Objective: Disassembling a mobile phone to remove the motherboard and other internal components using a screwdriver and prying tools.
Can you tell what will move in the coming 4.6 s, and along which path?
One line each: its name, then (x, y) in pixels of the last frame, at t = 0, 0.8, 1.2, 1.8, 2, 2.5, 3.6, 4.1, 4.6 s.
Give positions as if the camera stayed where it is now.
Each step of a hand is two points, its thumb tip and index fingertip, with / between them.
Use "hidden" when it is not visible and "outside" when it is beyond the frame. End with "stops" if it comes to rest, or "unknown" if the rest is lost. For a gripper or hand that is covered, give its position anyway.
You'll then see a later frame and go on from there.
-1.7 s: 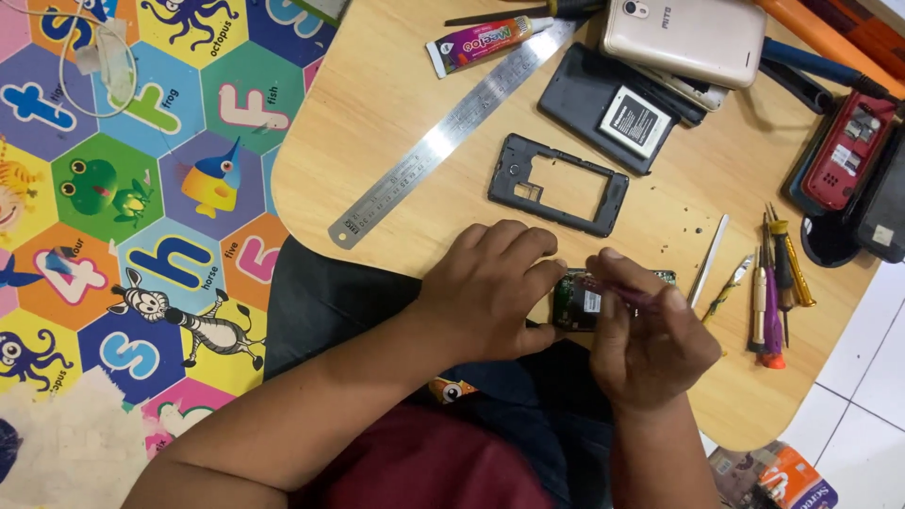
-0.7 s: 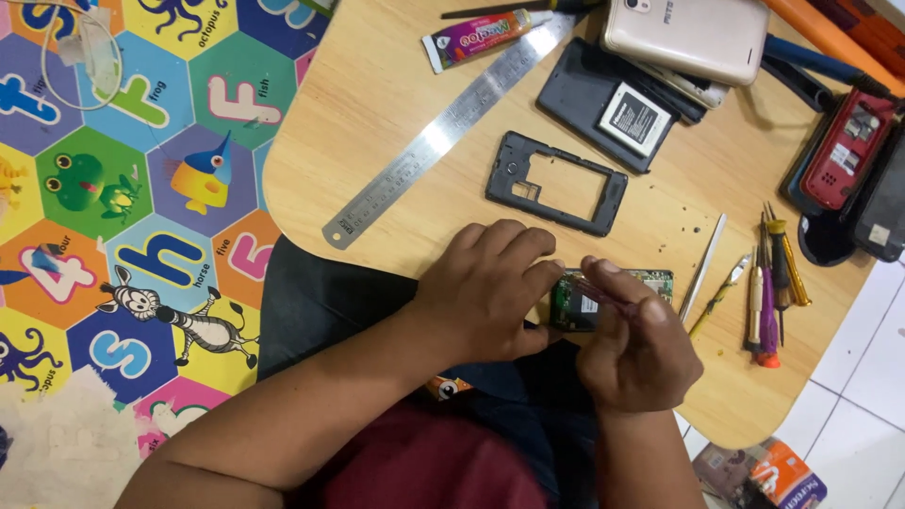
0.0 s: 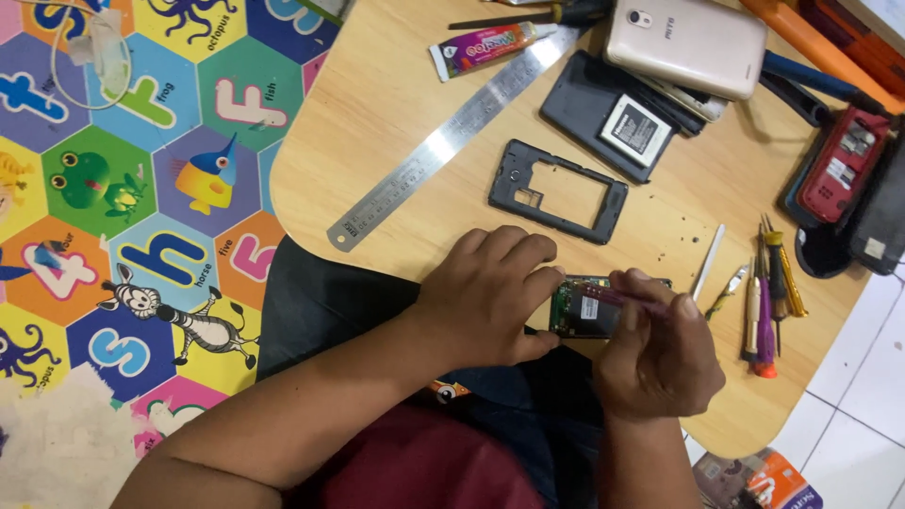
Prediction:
purple metal precision screwdriver: (617, 297) (736, 335) (736, 350) stops
black screwdriver with yellow cap: (776, 280) (776, 280) (776, 280) (779, 279) (843, 283) (741, 349) (647, 306) (627, 303) (631, 307)
left hand: (551, 338)/(552, 276) (565, 332)/(571, 280) (558, 337)/(569, 276) (560, 336)/(570, 276) (554, 340)/(566, 277) (556, 340)/(560, 276) (557, 331)/(550, 284) stops
right hand: (640, 308)/(686, 306) (738, 339)/(778, 332) (802, 336)/(798, 333) (777, 298)/(805, 269) (809, 301)/(841, 278) (709, 352)/(858, 361) (618, 297)/(706, 311) (598, 299)/(673, 294) (610, 306)/(682, 311)

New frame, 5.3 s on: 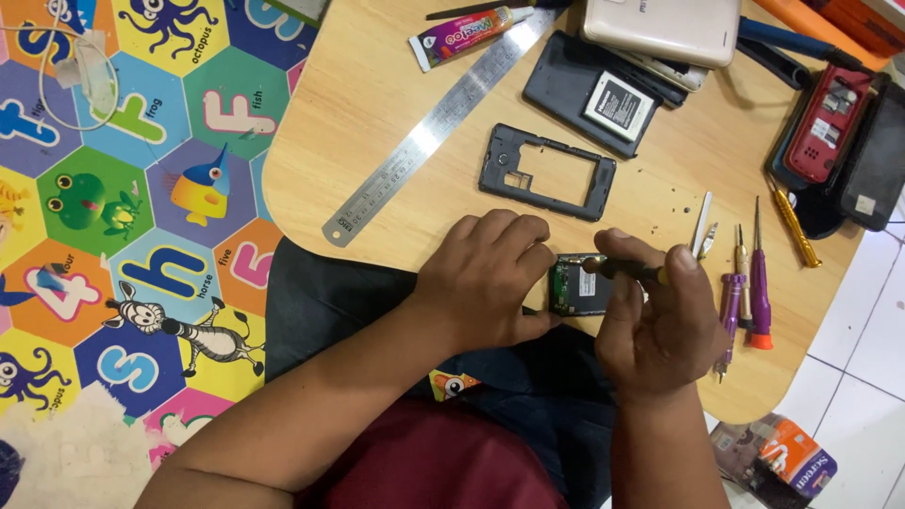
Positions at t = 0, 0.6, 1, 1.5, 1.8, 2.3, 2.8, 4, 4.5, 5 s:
black screwdriver with yellow cap: (622, 267) (625, 279) (624, 279) (623, 274) (623, 277) (623, 275) (622, 283) (623, 292) stops
right hand: (629, 281)/(673, 258) (617, 280)/(680, 277) (631, 273)/(683, 281) (642, 281)/(686, 264) (647, 275)/(685, 271) (647, 278)/(682, 260) (645, 274)/(688, 274) (631, 273)/(673, 286) (660, 292)/(695, 267) (642, 269)/(684, 281)

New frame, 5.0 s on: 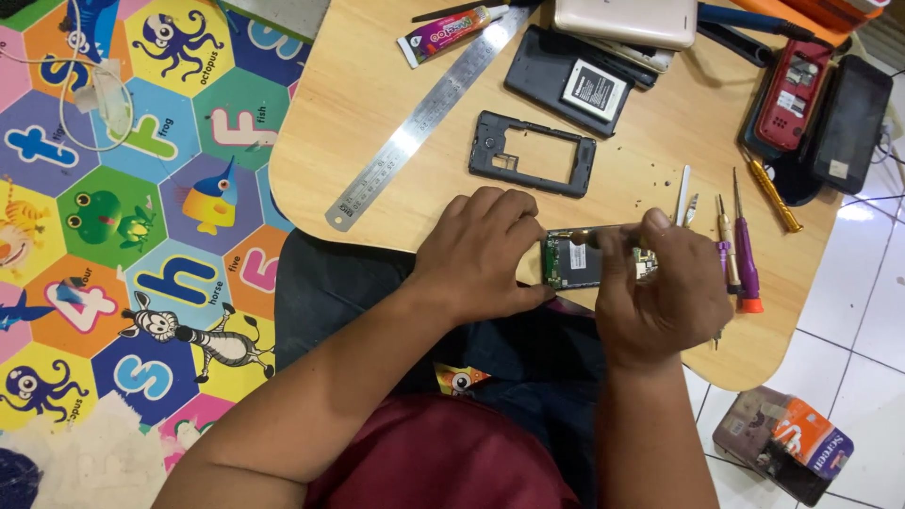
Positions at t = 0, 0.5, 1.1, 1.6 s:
black screwdriver with yellow cap: (605, 238) (613, 237) (712, 257) (756, 290)
left hand: (543, 293)/(535, 237) (544, 293)/(537, 236) (547, 297)/(542, 236) (524, 227)/(535, 243)
right hand: (618, 222)/(652, 221) (638, 239)/(663, 207) (743, 247)/(824, 236) (794, 285)/(845, 273)

